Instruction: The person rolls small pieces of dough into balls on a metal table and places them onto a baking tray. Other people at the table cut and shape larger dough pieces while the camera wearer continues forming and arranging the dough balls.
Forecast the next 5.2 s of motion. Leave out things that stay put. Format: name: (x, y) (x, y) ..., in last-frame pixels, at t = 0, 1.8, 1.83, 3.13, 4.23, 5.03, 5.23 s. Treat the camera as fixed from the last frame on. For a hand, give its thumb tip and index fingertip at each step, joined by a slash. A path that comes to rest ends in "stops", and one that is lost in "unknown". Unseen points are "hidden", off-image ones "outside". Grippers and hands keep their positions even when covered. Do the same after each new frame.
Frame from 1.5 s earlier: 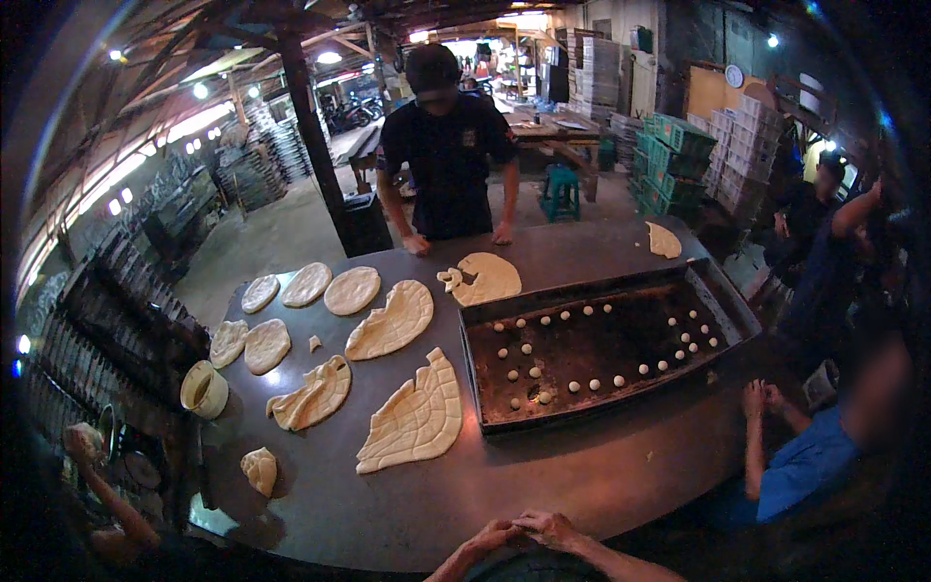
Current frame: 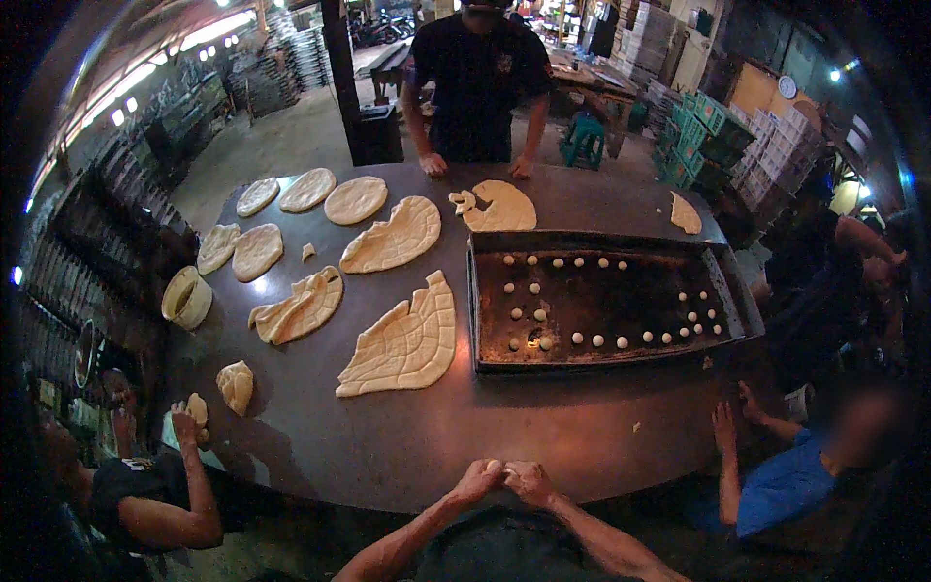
small dough ball: hidden hidden hidden hidden hidden (548, 341) (567, 309)
small dough ball: hidden hidden hidden hidden hidden (606, 355) (589, 310)
left hand: (493, 462)/(497, 471) (437, 453)/(437, 427) (441, 456)/(444, 430) (470, 451)/(481, 430) (481, 438)/(478, 417) (551, 349)/(547, 333) (567, 314)/(569, 302)
right hand: (500, 480)/(508, 480) (554, 453)/(551, 435) (550, 456)/(546, 439) (557, 458)/(555, 437) (577, 441)/(572, 424) (602, 366)/(608, 352) (586, 311)/(587, 301)

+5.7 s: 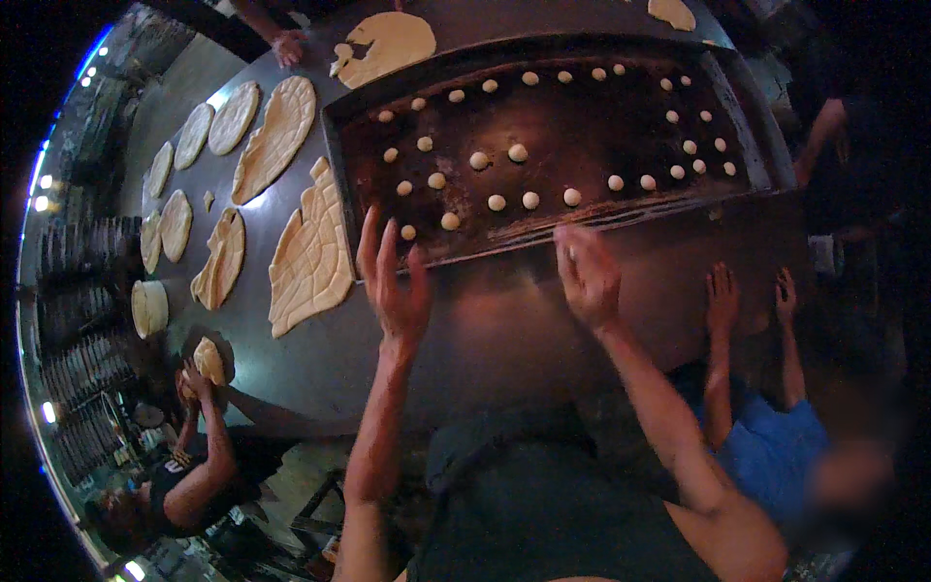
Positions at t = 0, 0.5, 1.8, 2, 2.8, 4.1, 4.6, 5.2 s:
small dough ball: hidden hidden hidden hidden (282, 422) (439, 381) (424, 385) (381, 392)
left hand: (416, 253)/(393, 222) (348, 354)/(329, 347) (310, 296)/(296, 305) (311, 301)/(295, 307) (276, 415)/(284, 422) (442, 383)/(444, 383) (417, 382)/(423, 394) (379, 386)/(362, 362)
right hand: (558, 253)/(557, 234) (523, 342)/(525, 320) (530, 331)/(536, 309) (532, 333)/(536, 312) (530, 334)/(532, 313) (441, 395)/(432, 384) (418, 395)/(427, 390) (508, 377)/(511, 344)

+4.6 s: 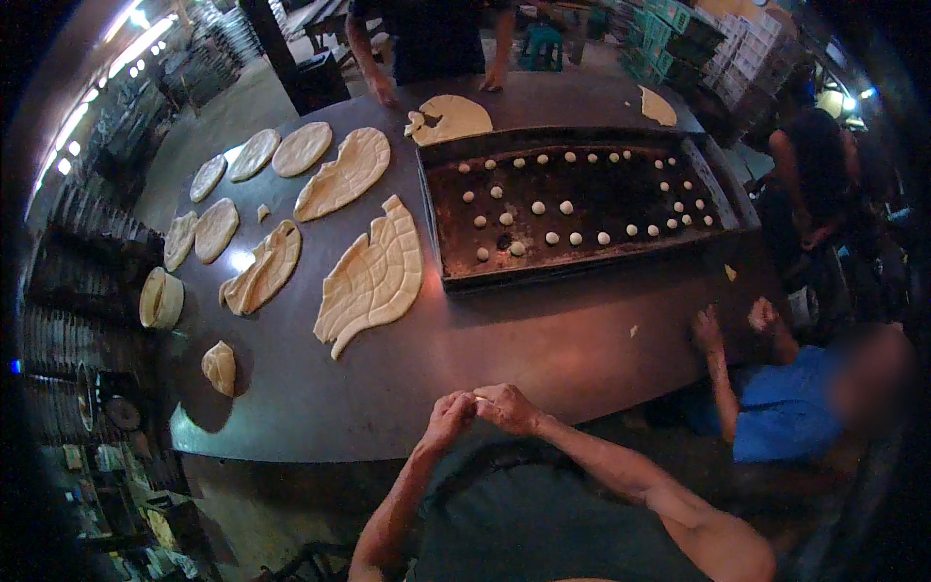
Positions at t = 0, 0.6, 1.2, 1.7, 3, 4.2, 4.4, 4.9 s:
small dough ball: (477, 399) (417, 421) hidden hidden hidden hidden hidden hidden
left hand: (471, 395)/(474, 409) (415, 416)/(403, 387) (425, 397)/(417, 373) (424, 390)/(412, 365) (470, 380)/(468, 355) (484, 370)/(480, 349) (505, 378)/(505, 351) (495, 366)/(489, 342)
right hand: (474, 405)/(478, 406) (546, 405)/(551, 370) (539, 370)/(538, 345) (546, 371)/(539, 349) (567, 361)/(562, 339) (584, 352)/(580, 330) (579, 359)/(572, 340) (579, 357)/(570, 335)

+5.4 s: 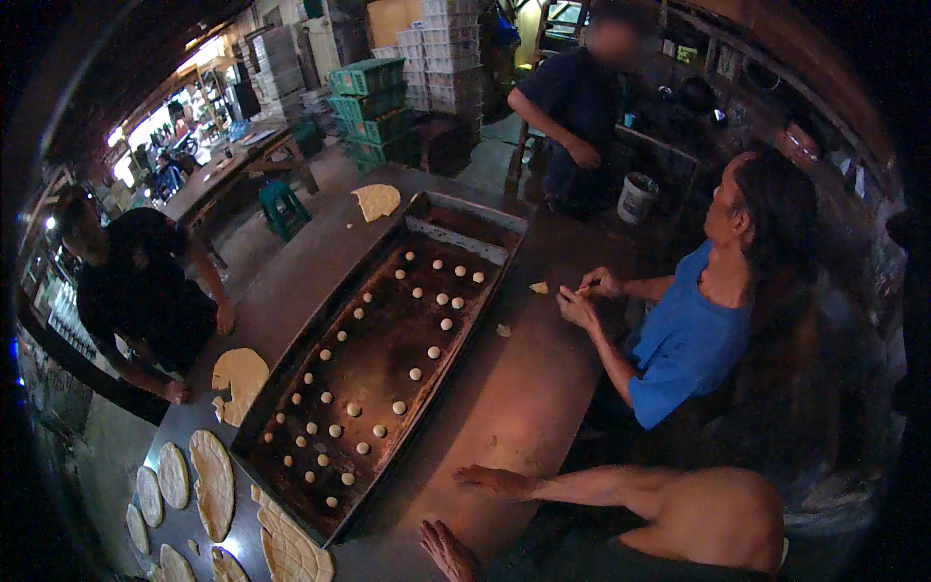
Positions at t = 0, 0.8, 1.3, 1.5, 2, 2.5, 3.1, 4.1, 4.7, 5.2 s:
left hand: (450, 538)/(434, 523) (437, 539)/(413, 533) (442, 536)/(412, 528) (445, 536)/(414, 529) (447, 546)/(413, 542) (443, 548)/(412, 544) (443, 548)/(413, 544) (443, 549)/(413, 544) (442, 549)/(415, 543) (440, 534)/(411, 525)
right hand: (480, 499)/(455, 477) (478, 479)/(465, 462) (473, 478)/(463, 460) (474, 474)/(465, 458) (472, 473)/(464, 458) (474, 475)/(465, 460) (474, 474)/(464, 459) (473, 476)/(464, 461) (473, 475)/(463, 460) (471, 466)/(460, 448)

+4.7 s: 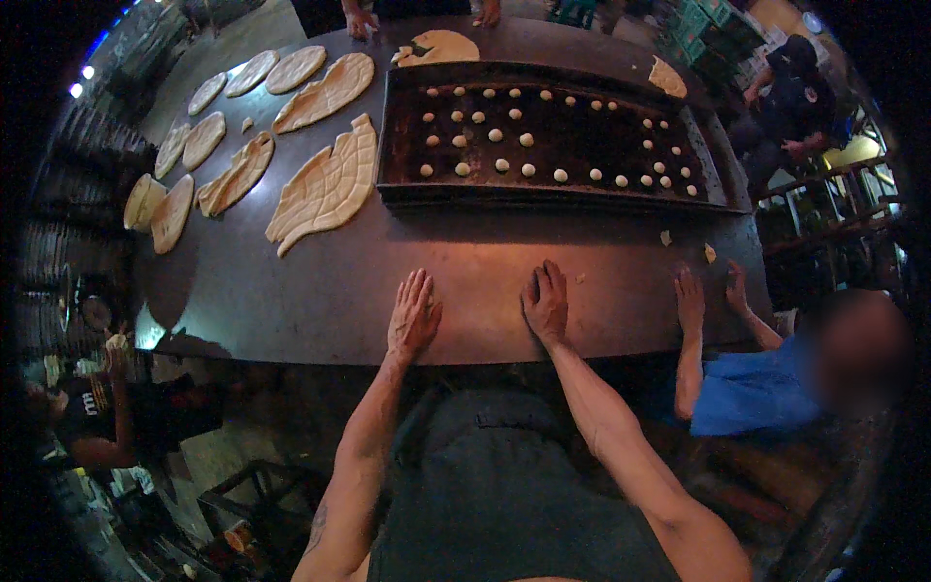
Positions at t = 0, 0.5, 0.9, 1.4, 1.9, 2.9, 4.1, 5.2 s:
small dough ball: hidden hidden hidden hidden hidden (525, 199) (559, 147) (559, 147)
small dough ball: hidden hidden hidden hidden hidden (576, 219) (585, 150) (585, 150)
left hand: (437, 305)/(428, 276) (453, 292)/(445, 261) (444, 278)/(437, 249) (451, 292)/(458, 265) (452, 287)/(460, 256) (519, 212)/(517, 199) (521, 240)/(522, 215) (358, 290)/(343, 270)
right hand: (530, 287)/(539, 269) (538, 280)/(548, 260) (541, 284)/(547, 258) (517, 297)/(507, 273) (522, 288)/(512, 268) (571, 234)/(576, 221) (520, 258)/(528, 227) (486, 300)/(493, 271)

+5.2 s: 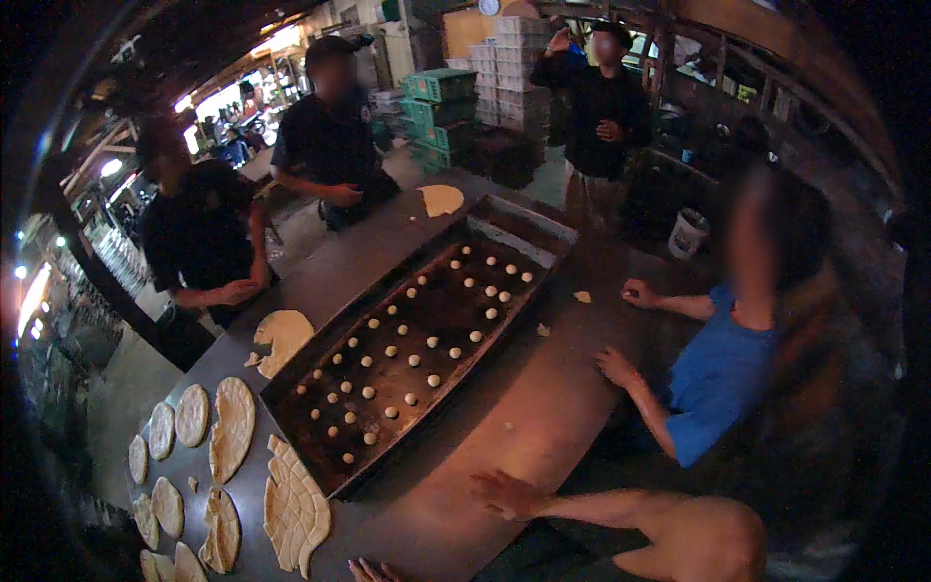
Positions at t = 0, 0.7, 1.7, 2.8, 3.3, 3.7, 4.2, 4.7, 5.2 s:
right hand: (471, 498)/(456, 478) (485, 487)/(465, 475) (490, 482)/(473, 470) (496, 468)/(477, 459) (489, 475)/(476, 460) (489, 465)/(478, 452) (490, 477)/(473, 465) (492, 468)/(482, 451) (489, 462)/(482, 447)

